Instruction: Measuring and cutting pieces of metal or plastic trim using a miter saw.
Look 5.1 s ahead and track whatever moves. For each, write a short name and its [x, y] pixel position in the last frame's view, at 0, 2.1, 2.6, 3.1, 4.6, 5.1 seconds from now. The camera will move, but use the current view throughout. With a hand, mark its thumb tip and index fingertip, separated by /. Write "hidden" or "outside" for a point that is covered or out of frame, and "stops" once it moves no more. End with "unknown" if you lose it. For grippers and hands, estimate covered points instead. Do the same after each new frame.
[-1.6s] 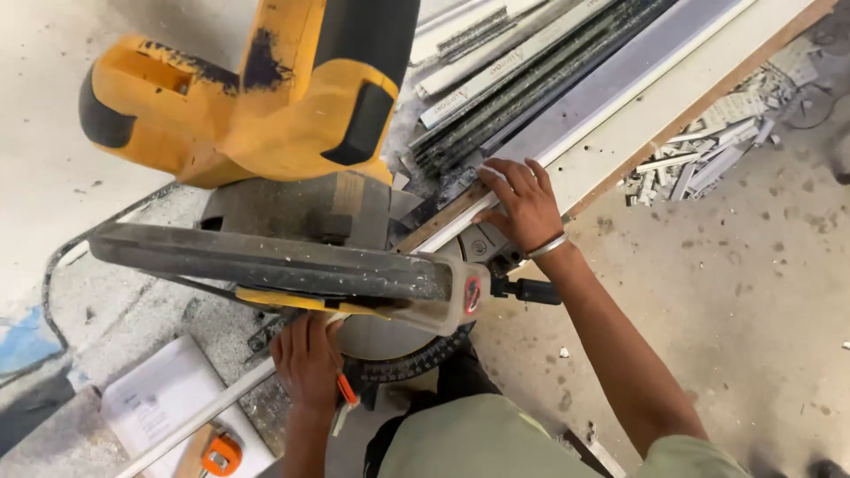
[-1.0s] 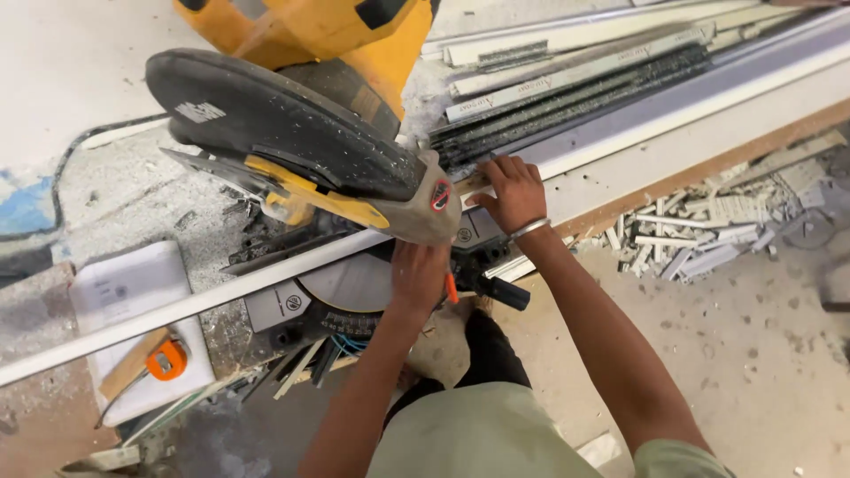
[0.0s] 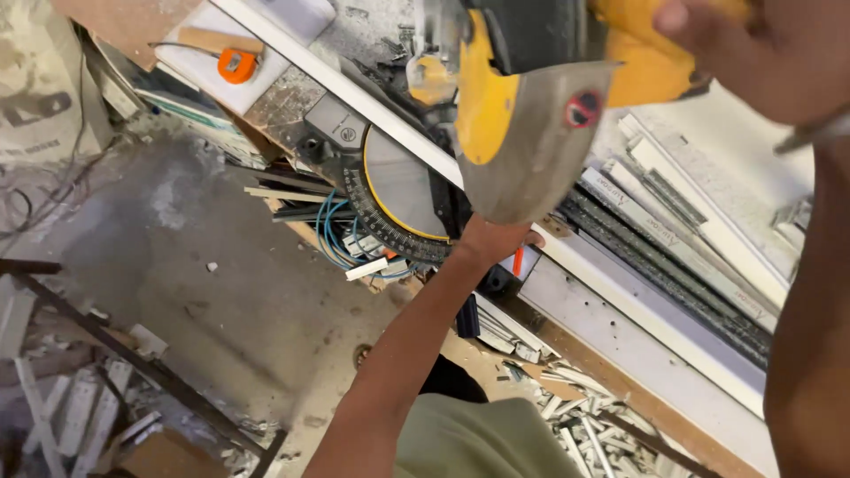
long white trim strip: [452, 173] [503, 254] [509, 272] [278, 105] [419, 212] [419, 212]
short white trim piece: hidden hidden hidden hidden [281, 77] outside
pen with orange cap: [518, 260] [453, 262] [468, 285] [473, 285] [230, 141] outside
yellow and black miter saw head: [551, 73] [408, 87] [420, 139] [414, 153] [512, 120] [512, 120]
left hand: [547, 244]/[545, 192] [461, 215]/[464, 206] [501, 222]/[494, 182] [499, 206]/[486, 171] [273, 90]/[290, 56] outside
right hand: [672, 47]/[676, 36] [500, 63]/[516, 45] [478, 233]/[532, 191] [476, 282]/[519, 237] unknown

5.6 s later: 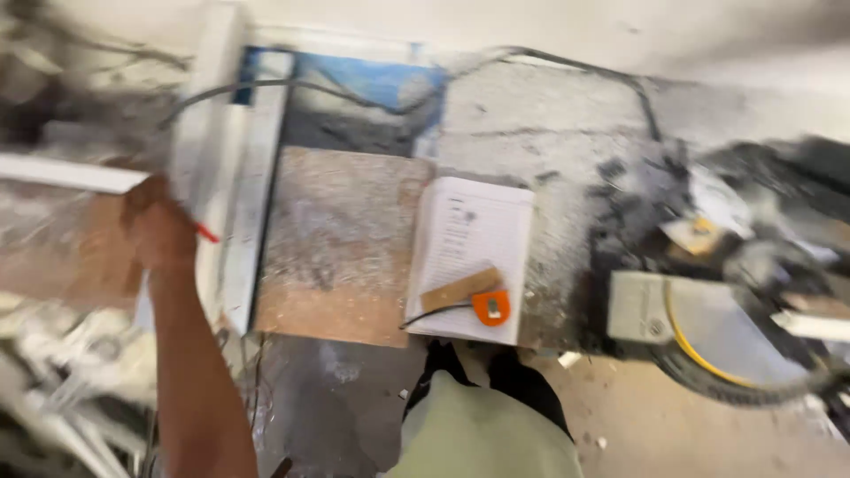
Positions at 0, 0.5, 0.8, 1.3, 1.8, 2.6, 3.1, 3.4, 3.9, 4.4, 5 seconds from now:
long white trim strip: [813, 325] [813, 325] [801, 334] [752, 330] [471, 329] [337, 344] stops
short white trim piece: [66, 174] [67, 201] [67, 220] [67, 248] stops
orange tape measure: [491, 308] [491, 308] [491, 308] [515, 319] [540, 331] [351, 428] [447, 371] [449, 355] [455, 339] [441, 340] [436, 341]
pen with orange cap: [206, 232] [664, 403] [783, 363] [583, 383] [146, 391] [314, 458] [97, 431] [41, 397] [45, 393] [40, 384] [77, 394]
left hand: [172, 209]/[171, 189] [709, 363]/[707, 341] [802, 340]/[774, 316] [609, 331]/[586, 321] [157, 348]/[147, 333] [357, 443]/[363, 403] [136, 363]/[136, 354] [68, 353]/[76, 352] [76, 353]/[85, 352] [81, 348]/[90, 346] [101, 359]/[105, 356]
right hand: [839, 441]/[819, 433] outside/[634, 475] outside [649, 464]/[642, 459] [520, 349]/[571, 325] [373, 449]/[402, 374] [454, 365]/[460, 338] [491, 371]/[449, 341] [455, 341]/[464, 330] [441, 340]/[451, 329] [438, 341]/[449, 331]

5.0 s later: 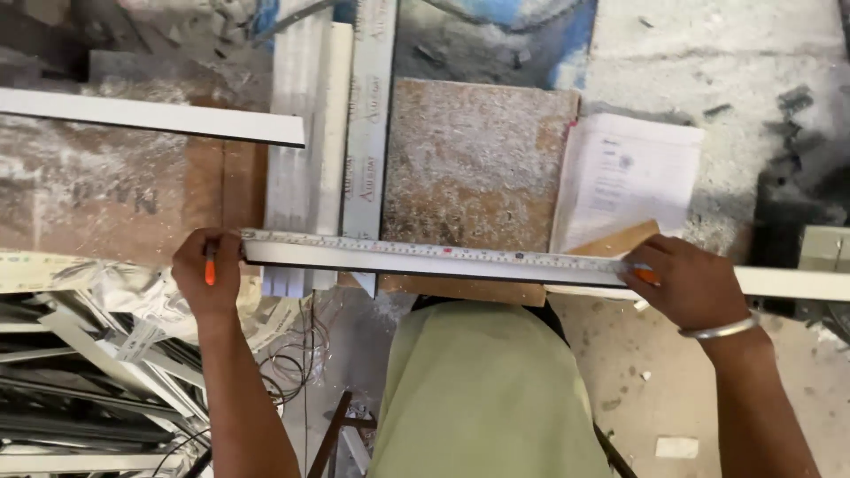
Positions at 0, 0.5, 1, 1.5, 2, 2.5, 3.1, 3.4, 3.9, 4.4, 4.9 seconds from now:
long white trim strip: [545, 274] [522, 271] [517, 272] [515, 275] [516, 274] [535, 273] [597, 264] [631, 264] [607, 259] [621, 252] [607, 241]
orange tape measure: [644, 275] [657, 277] [655, 282] [646, 292] [641, 293] [634, 299] [745, 298] [759, 293] [772, 294] [757, 283] [685, 258]
pen with orange cap: [210, 268] [459, 281] [469, 294] [465, 305] [464, 306] [452, 314] [374, 306] [367, 295] [422, 300] [555, 308] [556, 299]
left hand: [234, 235]/[235, 233] [478, 278]/[464, 240] [463, 272]/[462, 254] [458, 274]/[459, 251] [454, 272]/[456, 251] [452, 269]/[459, 245] [367, 251]/[367, 249] [350, 253]/[357, 244] [420, 242]/[426, 233] [559, 248]/[560, 235] [555, 241]/[554, 231]
right hand: [628, 275]/[637, 267] [637, 278]/[643, 268] [637, 282]/[645, 272] [631, 286]/[640, 280] [626, 288]/[636, 281] [625, 291]/[634, 286] [705, 301]/[731, 288] [735, 292]/[755, 289] [754, 290]/[771, 292] [734, 281]/[752, 278] [666, 256]/[681, 251]

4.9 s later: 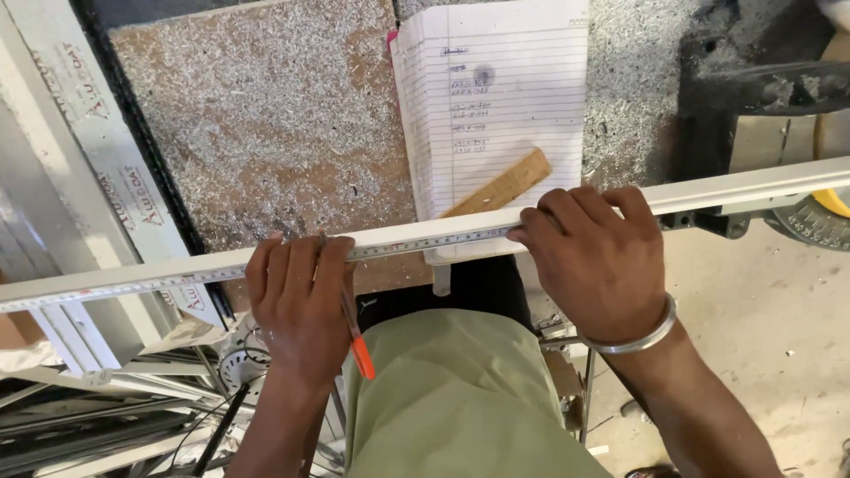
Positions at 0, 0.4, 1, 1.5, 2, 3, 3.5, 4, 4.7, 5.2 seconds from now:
long white trim strip: [425, 231] [430, 229] [431, 235] [430, 235] [431, 237] [431, 235] [444, 226] [444, 226] [444, 226] [483, 269]
orange tape measure: [538, 232] [529, 239] [526, 248] [524, 247] [521, 249] [523, 245] [529, 280] [520, 356] [613, 280] [618, 287]
pen with orange cap: [357, 345] [379, 356] [467, 306] [468, 306] [470, 309] [470, 309] [350, 432] outside [460, 316] [468, 310]
left hand: [351, 251]/[344, 238] [412, 292]/[389, 263] [482, 262]/[477, 262] [482, 260]/[475, 262] [481, 262]/[475, 262] [480, 260]/[476, 260] [339, 389]/[336, 359] outside [553, 282]/[554, 270] [548, 276]/[548, 263]
right hand: [512, 232]/[531, 222] [509, 229]/[525, 225] [518, 237]/[530, 227] [523, 236]/[528, 223] [522, 235]/[529, 224] [519, 233]/[531, 222] [527, 280]/[544, 264] [523, 371]/[556, 315] [595, 296]/[681, 276] [543, 269]/[573, 246]

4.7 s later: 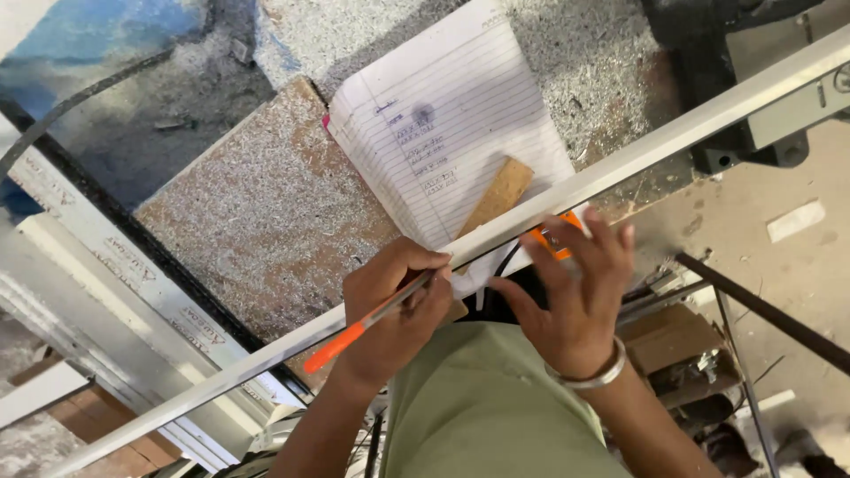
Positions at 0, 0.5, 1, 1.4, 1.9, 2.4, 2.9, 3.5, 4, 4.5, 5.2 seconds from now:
long white trim strip: [465, 247] [464, 244] [466, 244] [470, 248] [633, 172] [753, 129] outside outside outside outside outside
orange tape measure: [559, 235] [493, 184] stops
pen with orange cap: [365, 323] [373, 316] [378, 322] [384, 331] [349, 364] [591, 303] outside outside outside outside hidden
left hand: [447, 269]/[440, 260] [453, 263]/[444, 254] [455, 262]/[448, 254] [456, 268]/[451, 258] [365, 335]/[359, 319] [429, 254]/[415, 242] outside outside outside outside outside
right hand: [504, 266]/[558, 227] [465, 254]/[479, 227] [468, 255]/[481, 226] [468, 260]/[481, 228] [478, 273]/[488, 247] [733, 212]/[788, 174] outside outside unknown

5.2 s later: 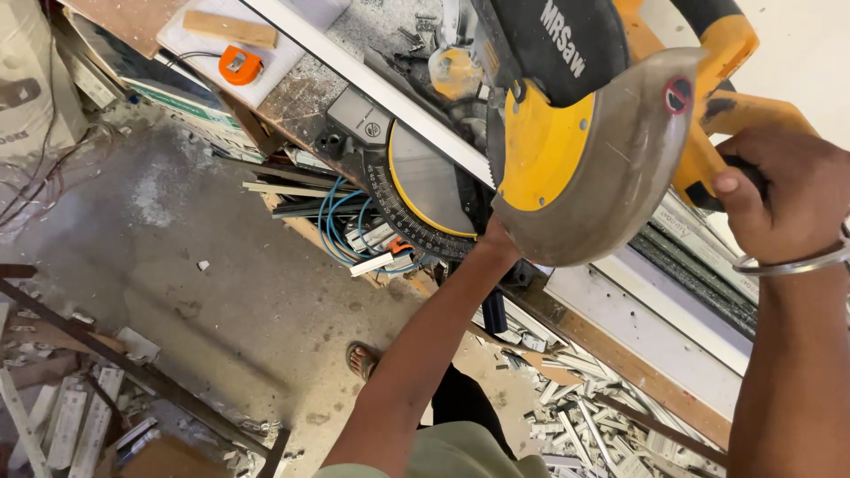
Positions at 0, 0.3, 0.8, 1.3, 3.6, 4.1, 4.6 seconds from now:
long white trim strip: [465, 157] [456, 155] [533, 239] [531, 257] [503, 237] hidden hidden
short white trim piece: hidden hidden hidden hidden [306, 64] outside outside
pen with orange cap: hidden hidden hidden [471, 260] [377, 162] [48, 33] outside
yellow and black miter saw head: [591, 126] [575, 116] [494, 88] [462, 98] [560, 81] [560, 81] hidden
left hand: [529, 226]/[532, 210] [515, 208]/[516, 194] [498, 202]/[497, 191] [487, 213]/[488, 207] [399, 125]/[366, 129] outside outside
right hand: [706, 168]/[724, 165] [682, 178]/[701, 172] [602, 115]/[634, 73] [575, 114]/[596, 78] unknown

